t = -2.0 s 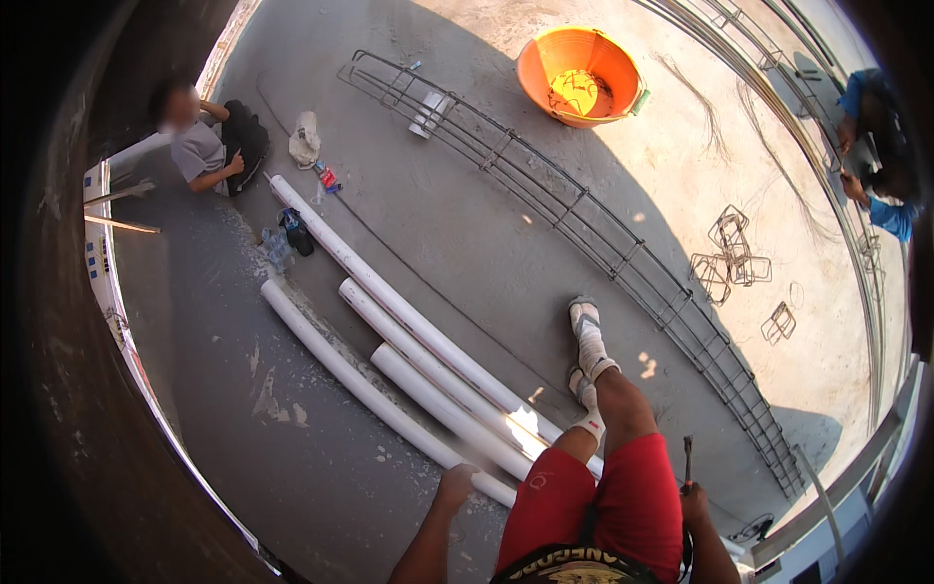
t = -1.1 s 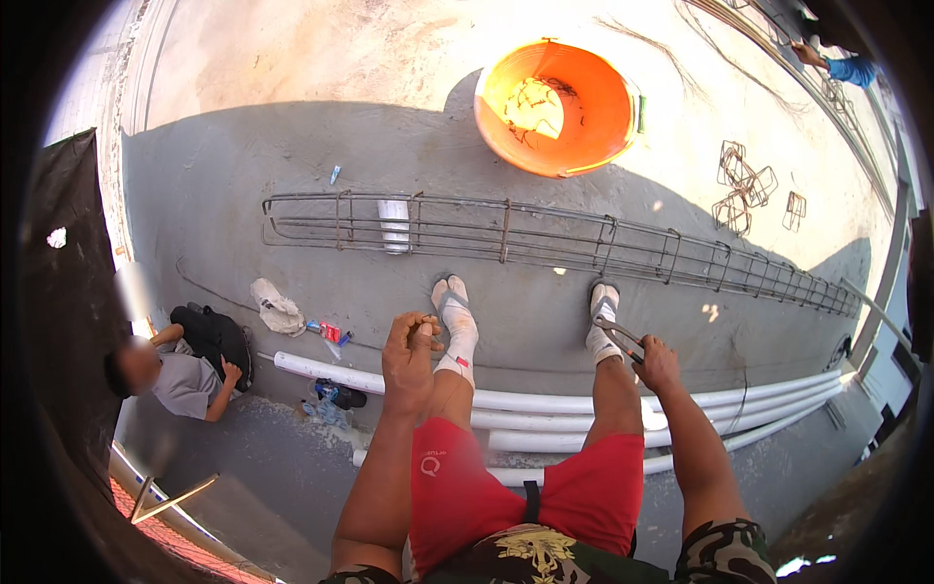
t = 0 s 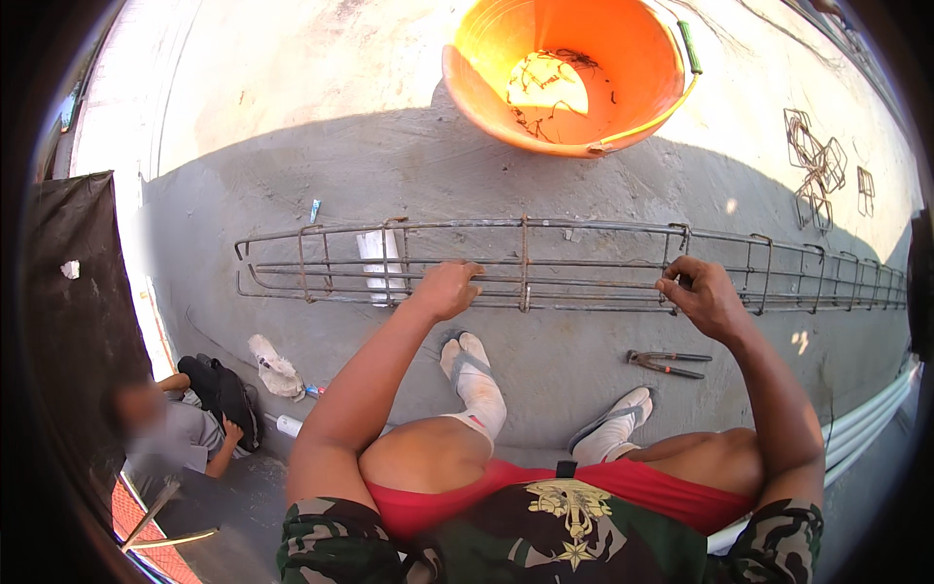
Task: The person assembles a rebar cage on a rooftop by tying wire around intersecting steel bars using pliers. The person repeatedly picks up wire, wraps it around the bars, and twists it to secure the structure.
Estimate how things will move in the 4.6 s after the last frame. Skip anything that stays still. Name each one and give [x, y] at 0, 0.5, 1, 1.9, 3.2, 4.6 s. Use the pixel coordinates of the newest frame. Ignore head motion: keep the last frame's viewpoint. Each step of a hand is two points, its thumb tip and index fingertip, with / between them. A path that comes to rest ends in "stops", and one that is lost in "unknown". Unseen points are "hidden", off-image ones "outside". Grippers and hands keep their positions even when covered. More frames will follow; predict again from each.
thin piece of tie wire: [664, 282] hidden hidden hidden [459, 308] [322, 264]
left hand: [477, 286]/[479, 275] [494, 272]/[494, 261] [505, 273]/[505, 266] [321, 262]/[320, 258] [333, 271]/[329, 277] [307, 258]/[312, 258]
right hand: [666, 286]/[671, 285] [641, 291]/[640, 280] [615, 284]/[619, 277] [618, 281]/[619, 277] [455, 317]/[466, 313] [328, 272]/[332, 276]

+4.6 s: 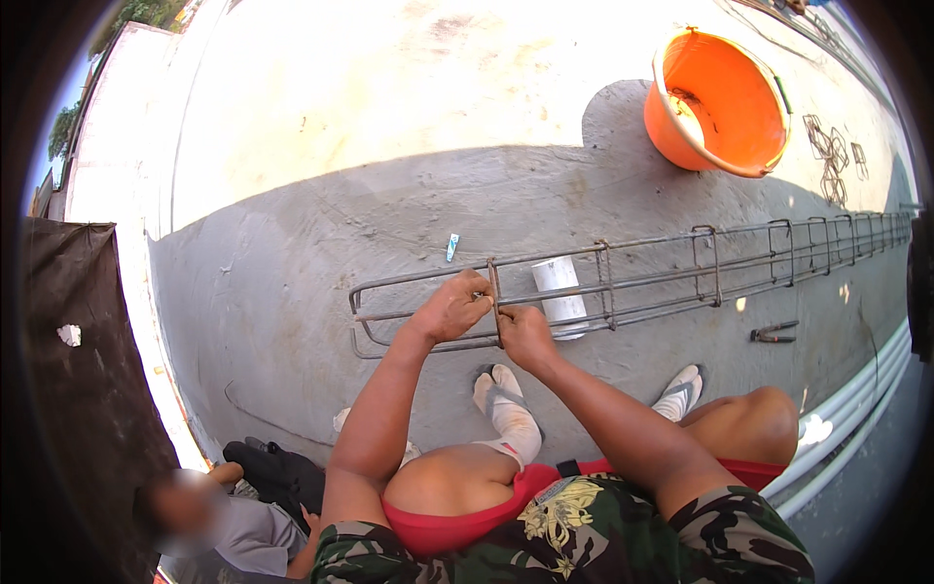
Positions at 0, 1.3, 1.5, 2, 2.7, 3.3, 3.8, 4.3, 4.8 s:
metal tie-wire pliers: [772, 333] [772, 333] [772, 333] [772, 333] [772, 333] [772, 333] [766, 335] [762, 357] [585, 272]
thin piece of tie wire: [496, 307] [496, 303] [499, 301] [507, 303] [503, 304] [482, 305] [462, 312] [480, 308] [490, 297]
left hand: [489, 299]/[486, 300] [486, 306]/[486, 281] [491, 298]/[492, 288] [492, 310]/[495, 300] [498, 309]/[477, 280] [473, 304]/[474, 307] [451, 304]/[458, 317] [470, 301]/[470, 316] [484, 291]/[484, 306]
right hand: [500, 315]/[498, 320] [495, 309]/[504, 313] [498, 309]/[507, 314] [519, 303]/[527, 300] [518, 319]/[526, 321] [686, 302]/[695, 314] [773, 339]/[774, 327] [765, 378]/[764, 379] [629, 278]/[587, 251]

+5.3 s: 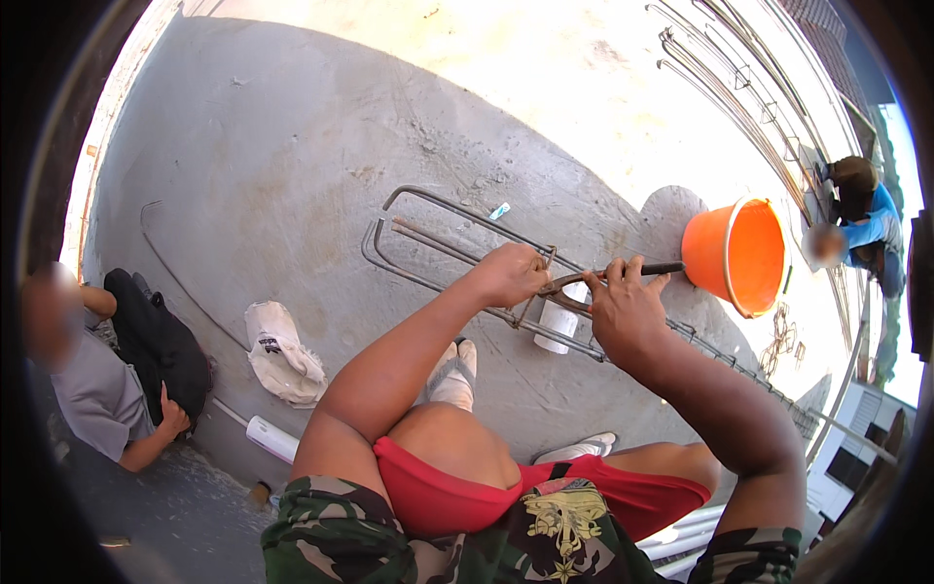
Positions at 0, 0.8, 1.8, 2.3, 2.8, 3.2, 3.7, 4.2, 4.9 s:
metal tie-wire pliers: [595, 288] [600, 265] [585, 305] [580, 305] [583, 300] [582, 299] [585, 300] [585, 332] [618, 318]
left hand: [548, 278]/[527, 284] [555, 276]/[547, 276] [538, 306]/[532, 290] [527, 288]/[524, 285] [530, 290]/[522, 284] [528, 293]/[518, 289] [530, 293]/[517, 287] [547, 306]/[565, 266] [595, 318]/[600, 293]
right hand: [604, 310]/[595, 274] [609, 265]/[612, 253] [610, 330]/[614, 328] [605, 334]/[610, 330] [611, 332]/[612, 325] [606, 316]/[614, 317] [608, 323]/[615, 321] [595, 348]/[602, 353] [608, 337]/[626, 344]

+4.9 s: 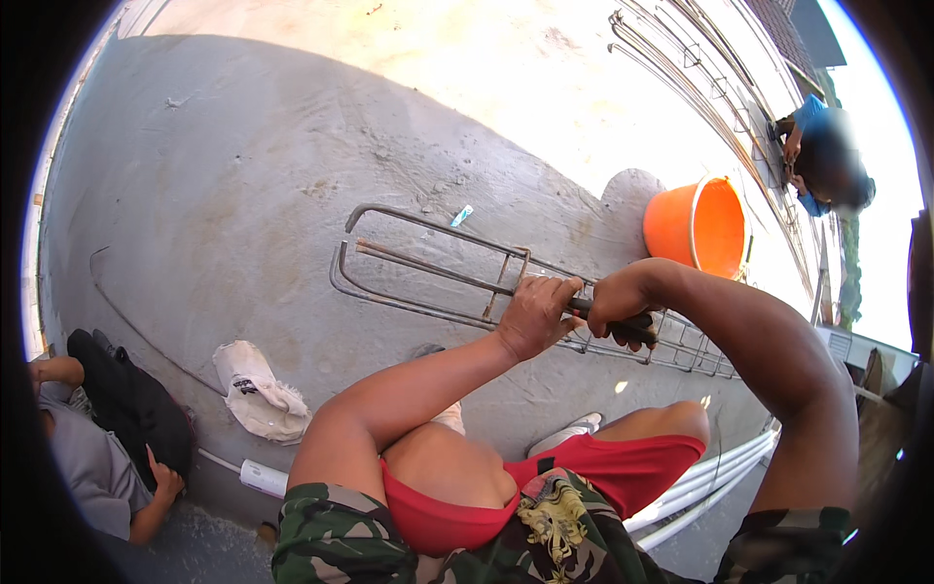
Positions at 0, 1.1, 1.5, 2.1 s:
metal tie-wire pliers: [601, 317] [598, 326] [595, 330] [620, 369]
left hand: [573, 316]/[576, 293] [558, 319]/[574, 292] [574, 332]/[580, 310] [648, 298]/[640, 311]
right hand: [594, 336]/[610, 338] [598, 354]/[608, 365] [616, 344]/[617, 351] [634, 391]/[627, 359]

